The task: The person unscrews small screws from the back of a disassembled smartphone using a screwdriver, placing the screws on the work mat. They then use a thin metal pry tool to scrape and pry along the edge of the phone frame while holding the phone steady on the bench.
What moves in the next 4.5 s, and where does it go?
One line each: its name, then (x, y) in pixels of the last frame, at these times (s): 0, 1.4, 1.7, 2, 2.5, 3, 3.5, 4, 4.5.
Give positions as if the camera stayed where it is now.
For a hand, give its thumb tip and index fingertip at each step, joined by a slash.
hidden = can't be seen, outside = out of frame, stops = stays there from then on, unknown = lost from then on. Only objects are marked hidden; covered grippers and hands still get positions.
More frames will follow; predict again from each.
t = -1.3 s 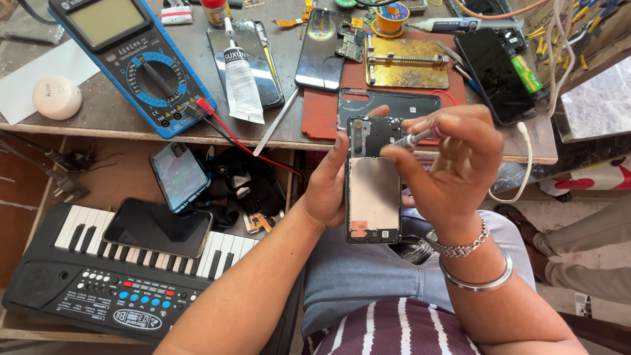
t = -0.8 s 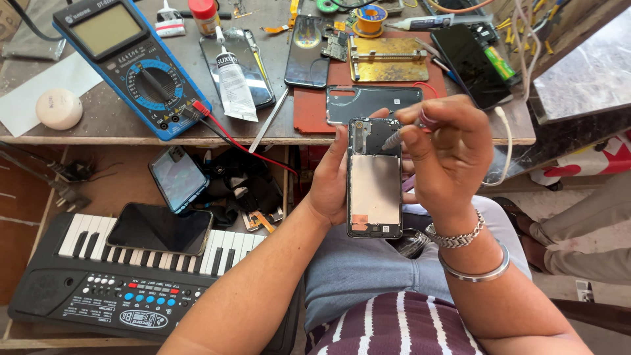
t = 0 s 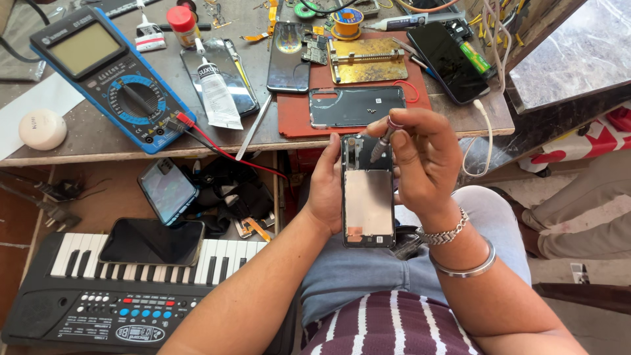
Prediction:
silver screwdriver with pink cap: (385, 140) (387, 153) (384, 150) (386, 147) (426, 81) (423, 82) (415, 136) (409, 142) (407, 142)
left hand: (333, 127)/(387, 122) (337, 141)/(389, 147) (337, 139)/(386, 146) (336, 143)/(377, 144) (334, 140)/(384, 146) (335, 140)/(383, 146) (334, 136)/(386, 141) (333, 138)/(377, 138) (333, 138)/(379, 139)
right hand: (388, 140)/(400, 113) (375, 163)/(401, 136) (374, 164)/(404, 127) (380, 163)/(406, 125) (405, 89)/(435, 52) (412, 72)/(418, 77) (396, 141)/(454, 91) (394, 152)/(429, 110) (392, 154)/(426, 112)

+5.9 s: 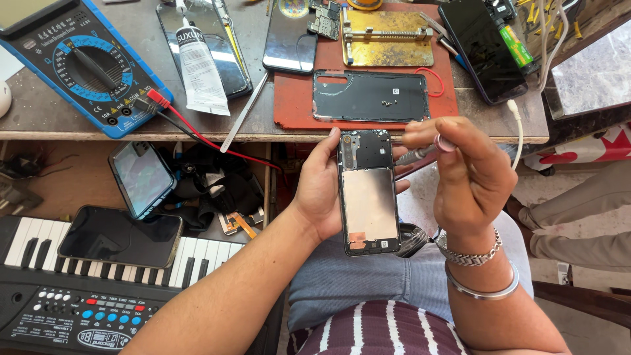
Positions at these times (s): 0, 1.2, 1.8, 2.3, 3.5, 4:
silver screwdriver with pink cap: (420, 154) (426, 149) (423, 149) (424, 143) (430, 109) (417, 110)
right hand: (440, 153)/(442, 126) (430, 155)/(455, 119) (413, 164)/(446, 114) (411, 163)/(458, 104) (412, 129)/(470, 76) (392, 115)/(430, 75)

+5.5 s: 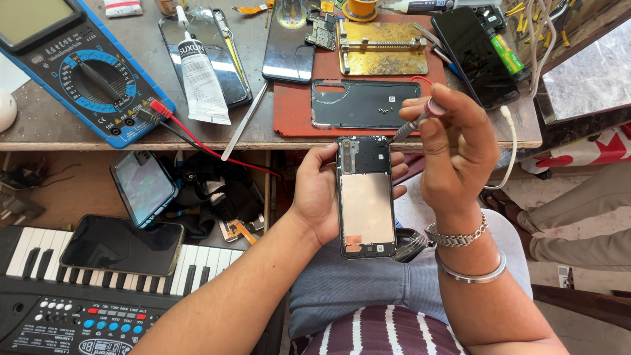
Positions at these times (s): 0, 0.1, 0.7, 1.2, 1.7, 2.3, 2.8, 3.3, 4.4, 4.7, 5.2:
silver screwdriver with pink cap: (414, 123) (416, 121) (421, 117) (426, 111) (449, 87) (458, 98) (419, 106) (408, 118) (407, 118) (408, 119) (413, 118)
right hand: (423, 123)/(437, 95) (423, 119)/(442, 91) (420, 131)/(451, 82) (409, 131)/(472, 72) (427, 88)/(437, 78) (426, 102)/(473, 59) (397, 123)/(461, 67) (386, 127)/(421, 87) (408, 119)/(429, 87) (410, 118)/(428, 91) (413, 121)/(445, 86)

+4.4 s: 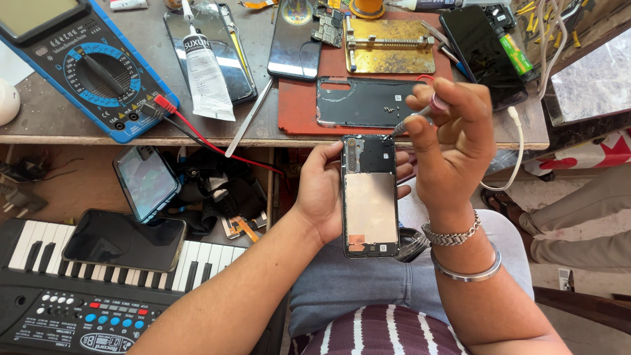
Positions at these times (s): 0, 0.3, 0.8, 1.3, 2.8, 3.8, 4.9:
silver screwdriver with pink cap: (415, 118) (416, 119) (421, 118) (433, 108) (403, 108) (387, 118) (390, 120)
left hand: (341, 139)/(400, 145) (340, 140)/(399, 144) (339, 141)/(397, 144) (341, 139)/(401, 145) (339, 141)/(387, 138) (341, 141)/(388, 143) (340, 141)/(396, 145)
right hand: (416, 120)/(439, 87) (418, 118)/(438, 91) (421, 121)/(455, 86) (411, 126)/(485, 68) (386, 126)/(453, 68) (377, 137)/(403, 90) (407, 118)/(413, 88)

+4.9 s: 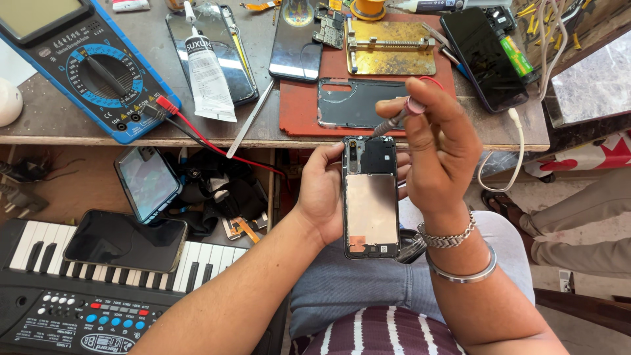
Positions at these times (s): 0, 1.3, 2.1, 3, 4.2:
silver screwdriver with pink cap: (392, 121) (397, 110) (427, 98) (462, 97) (391, 133)
right hand: (410, 120)/(415, 89) (378, 130)/(425, 70) (404, 120)/(492, 63) (433, 97)/(456, 74) (374, 140)/(404, 106)

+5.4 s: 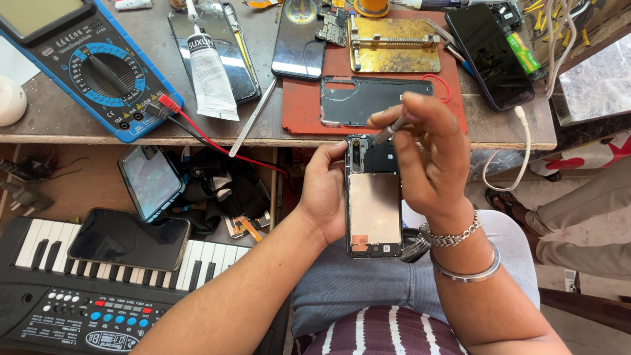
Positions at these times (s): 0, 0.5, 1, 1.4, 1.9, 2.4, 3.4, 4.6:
silver screwdriver with pink cap: (388, 131) (390, 129) (393, 132) (392, 132) (396, 123) (402, 114) (395, 109) (366, 125)
right hand: (392, 133)/(408, 100) (391, 141)/(404, 108) (395, 127)/(414, 100) (395, 128)/(414, 97) (382, 135)/(419, 88) (375, 141)/(433, 71) (372, 134)/(439, 70) (363, 124)/(371, 100)

